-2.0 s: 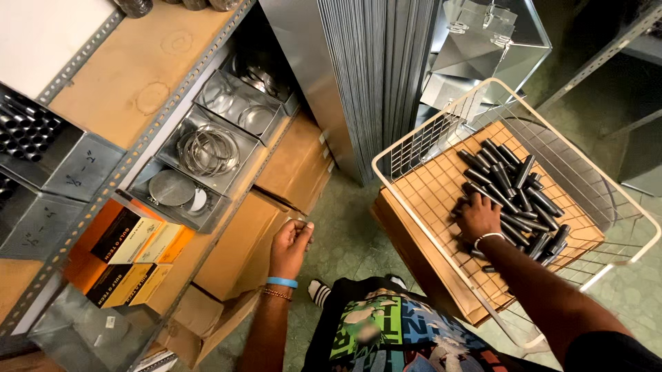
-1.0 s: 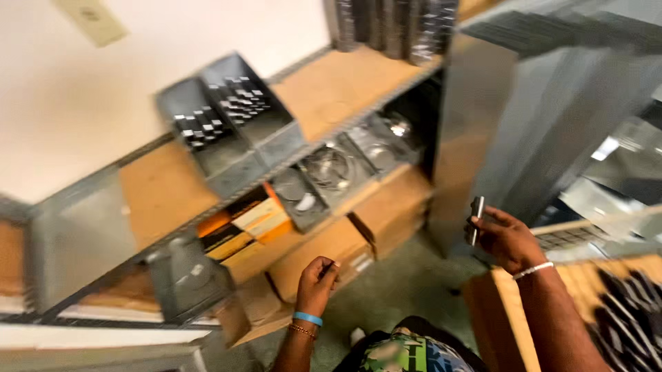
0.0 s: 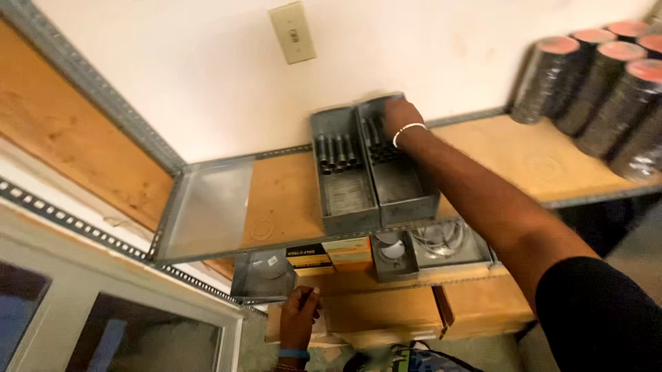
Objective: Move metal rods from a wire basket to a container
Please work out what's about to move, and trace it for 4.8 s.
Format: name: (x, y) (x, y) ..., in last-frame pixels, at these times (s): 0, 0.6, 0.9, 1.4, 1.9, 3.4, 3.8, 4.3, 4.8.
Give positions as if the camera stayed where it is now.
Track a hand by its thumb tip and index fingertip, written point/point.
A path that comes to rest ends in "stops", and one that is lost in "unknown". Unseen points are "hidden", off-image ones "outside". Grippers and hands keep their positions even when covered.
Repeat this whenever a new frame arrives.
short dark metal rod: hidden hidden hidden hidden outside (423, 156) (375, 113) hidden hidden
left hand: (315, 289)/(320, 300) (339, 294)/(335, 306) (419, 323)/(412, 330) outside outside (345, 308)/(343, 323) (321, 307)/(323, 316) (349, 298)/(349, 303) outside
right hand: (388, 117)/(389, 116) (473, 155)/(463, 138) outside outside outside (415, 151)/(429, 156) (373, 117)/(385, 109) (444, 137)/(442, 126) outside

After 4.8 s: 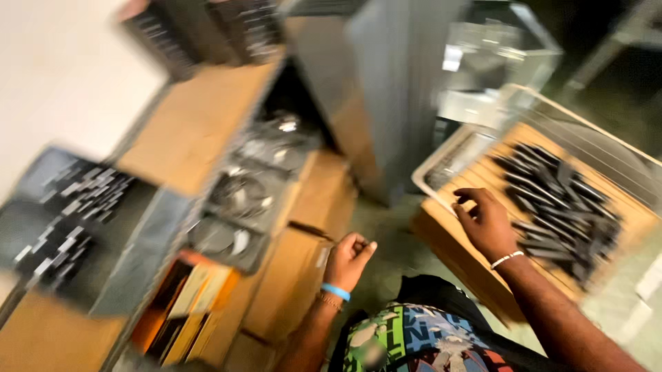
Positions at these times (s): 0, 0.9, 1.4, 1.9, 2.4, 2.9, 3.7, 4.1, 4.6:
short dark metal rod: hidden (500, 205) (501, 203) (319, 251) (131, 213) hidden hidden hidden hidden
left hand: (374, 246)/(368, 248) (505, 229)/(510, 226) (495, 213)/(490, 209) (326, 253)/(322, 252) (139, 212)/(135, 222) (84, 174)/(76, 178) (204, 178)/(200, 178) (405, 198)/(400, 194) (516, 245)/(514, 239)
right hand: (454, 208)/(456, 193) outside (644, 273)/(640, 263) (463, 174)/(422, 173) (310, 133)/(282, 145) (263, 105)/(244, 120) (377, 120)/(352, 117) (592, 183)/(557, 164) outside

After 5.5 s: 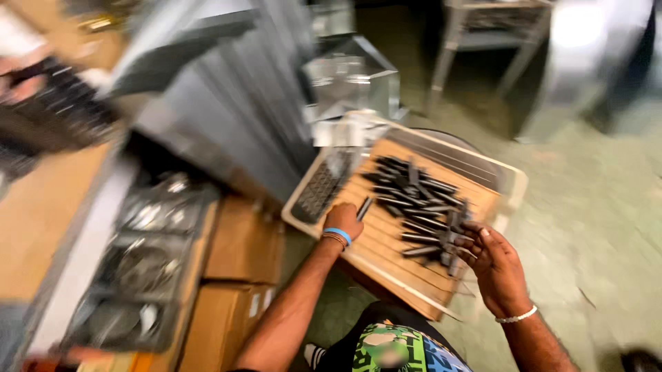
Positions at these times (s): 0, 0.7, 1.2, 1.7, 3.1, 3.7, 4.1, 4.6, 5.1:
short dark metal rod: (363, 210) outside outside outside hidden hidden hidden hidden hidden
short dark metal rod: hidden hidden hidden hidden hidden hidden hidden (349, 231) (72, 346)
left hand: (357, 222)/(353, 217) outside outside outside (336, 245)/(327, 241) (408, 237)/(411, 234) (413, 230)/(411, 232) (353, 242)/(344, 248) (81, 343)/(84, 357)
right hand: (483, 232)/(467, 226) (233, 221)/(225, 221) (111, 211)/(102, 209) (61, 200)/(53, 202) (427, 219)/(424, 205) (602, 296)/(592, 278) (638, 319)/(625, 302) (435, 240)/(427, 228) (213, 261)/(205, 255)

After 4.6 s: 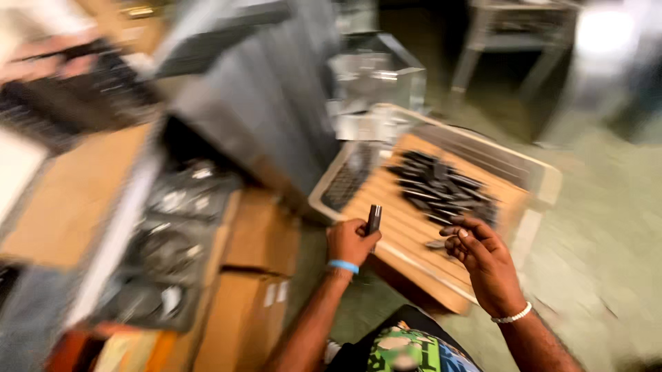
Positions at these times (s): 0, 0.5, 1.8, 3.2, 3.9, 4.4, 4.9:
short dark metal rod: (372, 224) (109, 317) hidden hidden hidden hidden hidden
short dark metal rod: hidden hidden hidden (447, 242) (432, 238) (332, 235) (88, 345)
left hand: (376, 235)/(367, 241) (118, 315)/(121, 328) outside (438, 250)/(432, 244) (427, 242)/(426, 237) (339, 239)/(324, 251) (107, 340)/(107, 358)
right hand: (463, 234)/(454, 222) (242, 245)/(234, 239) (110, 220)/(103, 221) (556, 266)/(550, 251) (627, 294)/(619, 278) (446, 222)/(440, 212) (274, 260)/(268, 251)

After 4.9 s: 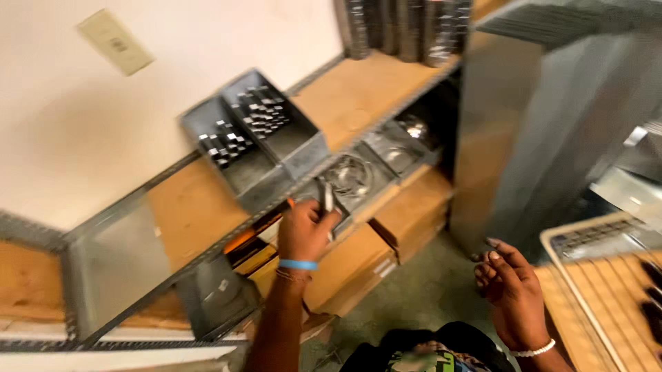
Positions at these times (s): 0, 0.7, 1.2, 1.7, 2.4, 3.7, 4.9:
short dark metal rod: hidden hidden hidden hidden hidden (564, 288) (261, 86)
left hand: (338, 213)/(330, 225) (219, 139)/(215, 145) (219, 136)/(214, 137) (357, 173)/(352, 191) (628, 359)/(609, 341) (574, 301)/(550, 300) (267, 87)/(266, 101)
right hand: (492, 255)/(488, 243) (399, 160)/(393, 157) (394, 147)/(389, 143) (453, 191)/(450, 184) outside outside/(661, 312) (408, 131)/(401, 128)

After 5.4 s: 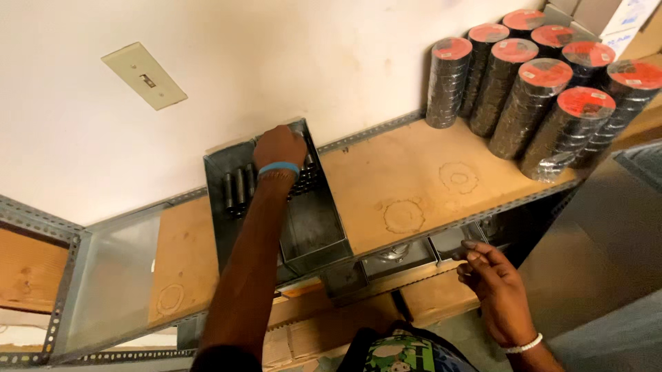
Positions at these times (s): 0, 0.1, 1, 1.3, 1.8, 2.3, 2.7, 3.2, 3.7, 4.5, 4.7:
short dark metal rod: hidden hidden outside outside outside outside outside outside (276, 354) hidden hidden
left hand: (295, 135)/(292, 155) (302, 139)/(295, 162) outside outside outside outside outside outside (302, 330)/(274, 356) (262, 173)/(256, 179) (259, 173)/(257, 178)
right hand: (473, 257)/(465, 246) (476, 259)/(471, 248) outside outside outside unknown

